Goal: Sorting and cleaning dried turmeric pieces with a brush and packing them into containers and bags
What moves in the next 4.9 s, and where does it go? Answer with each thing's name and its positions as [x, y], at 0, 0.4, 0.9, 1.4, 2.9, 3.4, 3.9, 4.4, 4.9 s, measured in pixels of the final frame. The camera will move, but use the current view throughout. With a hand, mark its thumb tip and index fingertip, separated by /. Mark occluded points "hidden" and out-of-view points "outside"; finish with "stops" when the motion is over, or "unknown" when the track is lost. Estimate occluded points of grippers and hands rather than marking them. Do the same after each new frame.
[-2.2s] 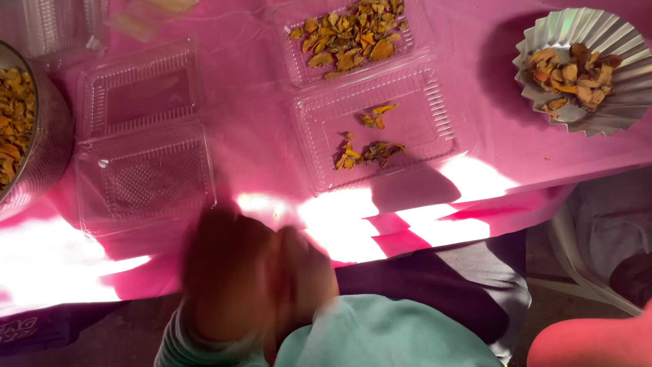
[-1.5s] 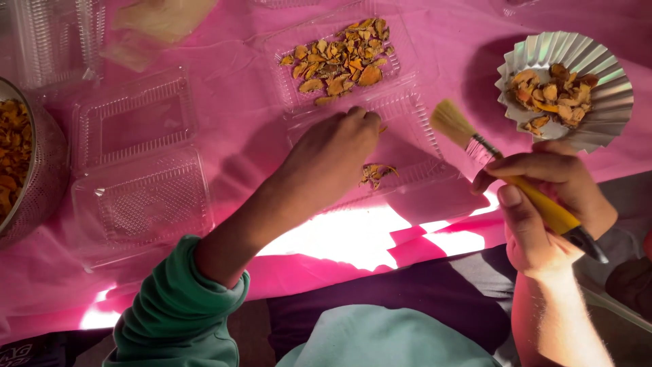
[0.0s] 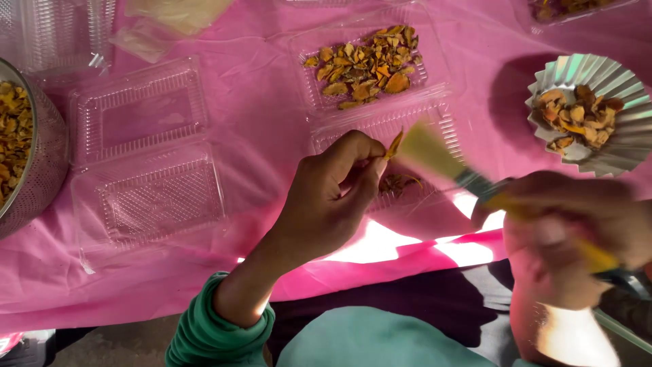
yellow-handled paintbrush: [520, 208] [496, 190] [479, 158] [502, 226] hidden [518, 183] [436, 231] [478, 179] [430, 160]
long yellow turmeric sliver: [394, 145] [384, 160] [391, 169] [389, 184] hidden hidden hidden hidden hidden
thin turmeric strip: hidden hidden hidden hidden [367, 184] [365, 169] [363, 166] [360, 163] [392, 193]
left hand: [380, 166]/[382, 170] [377, 175]/[374, 182] [377, 183]/[375, 189] [374, 178]/[373, 193] [322, 209]/[359, 185] [355, 177]/[349, 190] [357, 180]/[351, 190] [350, 174]/[345, 191] [381, 195]/[376, 216]
right hand: [514, 195]/[482, 209] [511, 174]/[491, 178] [452, 176]/[443, 163] [491, 232]/[495, 191] outside/[642, 92] [506, 183]/[506, 162] [441, 228]/[435, 203] [468, 195]/[437, 183] [406, 184]/[399, 169]

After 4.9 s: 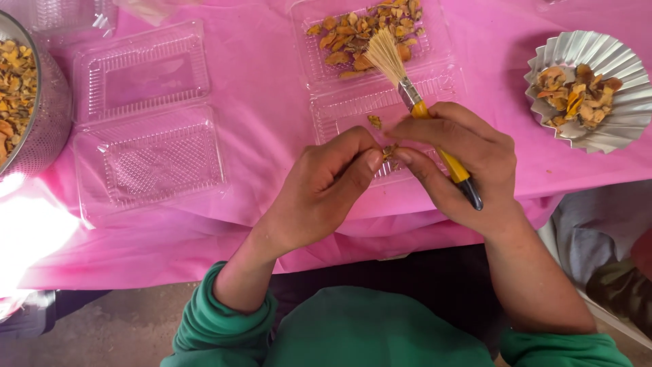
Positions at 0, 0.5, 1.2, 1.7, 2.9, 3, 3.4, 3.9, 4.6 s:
yellow-handled paintbrush: [426, 120] [514, 196] [474, 132] hidden [466, 115] [506, 166] [463, 190] [438, 131] [515, 169]
thin turmeric strip: [388, 153] [388, 155] [415, 172] hidden hidden hidden hidden hidden hidden
orange turmeric slice: hidden hidden hidden [357, 146] [379, 130] [372, 129] [379, 144] [388, 163] [382, 144]
left hand: [377, 155]/[371, 176] [376, 160]/[371, 177] [387, 173]/[397, 161] [359, 153]/[357, 146] [370, 146]/[367, 149] [362, 147]/[358, 152] [366, 156]/[362, 158] [380, 165]/[374, 177] [374, 153]/[376, 158]
right hand: [401, 144]/[395, 130] [527, 209]/[519, 178] [439, 171]/[448, 153] unknown

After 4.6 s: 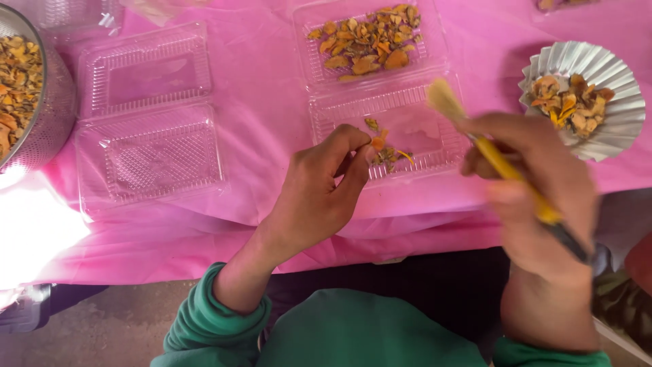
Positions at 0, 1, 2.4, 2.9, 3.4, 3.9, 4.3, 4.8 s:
yellow-handled paintbrush: [504, 168] [433, 140] [459, 128] [649, 105] [485, 148] [407, 138] [410, 143] [489, 213]
orange turmeric slice: [378, 143] [402, 160] hidden hidden hidden hidden hidden hidden
small brown turmeric slice: hidden hidden hidden hidden [367, 151] [367, 161] [367, 144] [367, 132]
left hand: [370, 152]/[371, 157] [392, 169]/[397, 176] [405, 148]/[412, 150] [354, 161]/[357, 143] [359, 145]/[354, 155] [362, 163]/[361, 159] [361, 150]/[353, 157] [357, 143]/[353, 152]
right hand: [494, 184]/[471, 125] [398, 170]/[402, 145] [412, 149]/[417, 142] [596, 87]/[602, 93] [438, 169]/[441, 151] [368, 149]/[369, 151] [389, 134]/[380, 142] [472, 195]/[454, 174]

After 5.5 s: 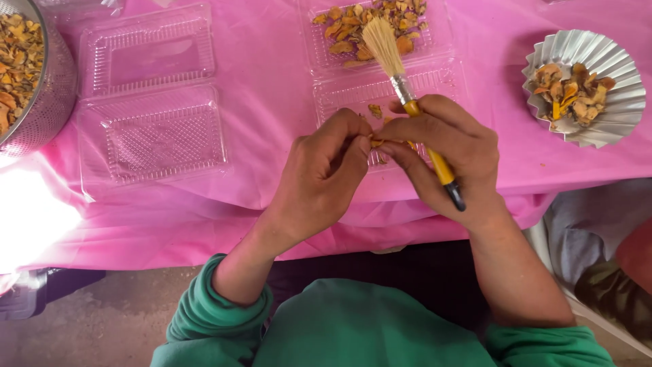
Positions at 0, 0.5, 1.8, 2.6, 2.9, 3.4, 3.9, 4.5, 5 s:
yellow-handled paintbrush: [416, 115] [485, 141] [640, 77] [437, 119] [451, 113] [437, 112] [510, 144] [423, 130] [470, 207]
small orange turmeric chip: hidden hidden [348, 138] [381, 129] [397, 126] [391, 131] [380, 123] [386, 154] [384, 147]
left hand: [365, 141]/[366, 149] [376, 144]/[366, 157] [328, 146]/[350, 130] [385, 145]/[386, 145] [384, 142]/[389, 148] [387, 137]/[383, 149] [369, 135]/[365, 153] [379, 154]/[372, 175] [361, 153]/[344, 175]
right hand: [381, 142]/[381, 134] [465, 137]/[471, 109] [595, 77]/[596, 67] [397, 135]/[400, 124] [410, 118]/[420, 124] [397, 118]/[404, 124] [511, 140]/[498, 143] [397, 152]/[389, 141] [465, 200]/[469, 170]

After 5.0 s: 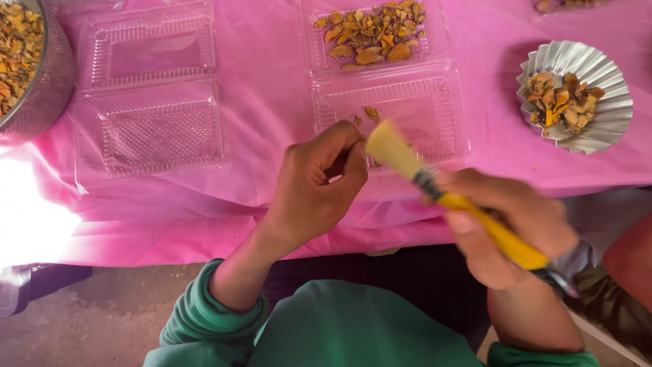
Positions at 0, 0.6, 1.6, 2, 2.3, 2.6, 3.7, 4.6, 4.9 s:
yellow-handled paintbrush: [464, 207] [447, 129] [551, 113] [429, 121] [432, 121] [430, 127] [499, 163] [452, 150] [410, 142]
rough turmeric piece: hidden hidden [377, 114] [384, 137] [386, 149] [386, 155] [365, 135] [365, 134] [373, 160]
left hand: [359, 152]/[342, 172] [367, 148]/[359, 165] [373, 134]/[370, 141] [373, 135]/[372, 146] [372, 145]/[377, 149] [373, 158]/[369, 171] [363, 147]/[348, 161] [364, 146]/[348, 163] [369, 153]/[368, 167]
right hand: [460, 200]/[463, 171] [423, 142]/[413, 122] [506, 115]/[505, 103] [395, 137]/[394, 139] [403, 145]/[395, 144] [404, 148]/[400, 154] [492, 166]/[476, 144] [441, 156]/[418, 142] [384, 157]/[382, 145]

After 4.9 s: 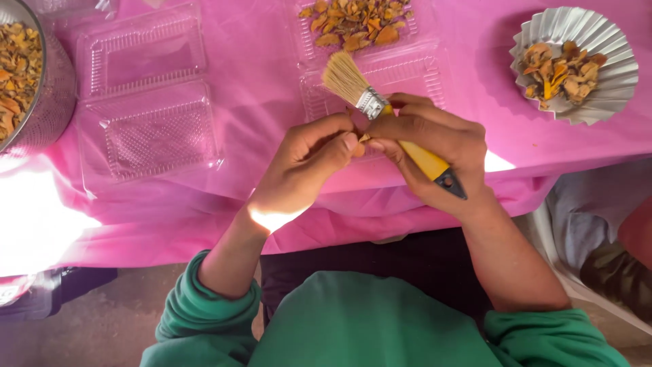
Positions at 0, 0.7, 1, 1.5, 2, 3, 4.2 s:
yellow-handled paintbrush: [395, 125] [459, 159] [462, 171] [451, 172] [513, 80] [401, 85] [388, 87]
rough turmeric piece: [360, 146] [357, 124] [355, 115] [341, 114] hidden hidden hidden
small knobbly turmeric piece: [361, 100] [361, 100] [361, 100] [361, 100] [361, 100] [361, 100] [366, 115]
left hand: [355, 139]/[356, 154] [353, 135]/[348, 139] [349, 132]/[344, 143] [337, 128]/[337, 140] [371, 119]/[371, 122] [350, 132]/[345, 130] [350, 109]/[350, 124]
right hand: [370, 142]/[368, 131] [446, 149]/[446, 121] [441, 167]/[444, 136] [436, 166]/[418, 150] [480, 91]/[503, 81] [390, 121]/[373, 105] [378, 114]/[365, 110]

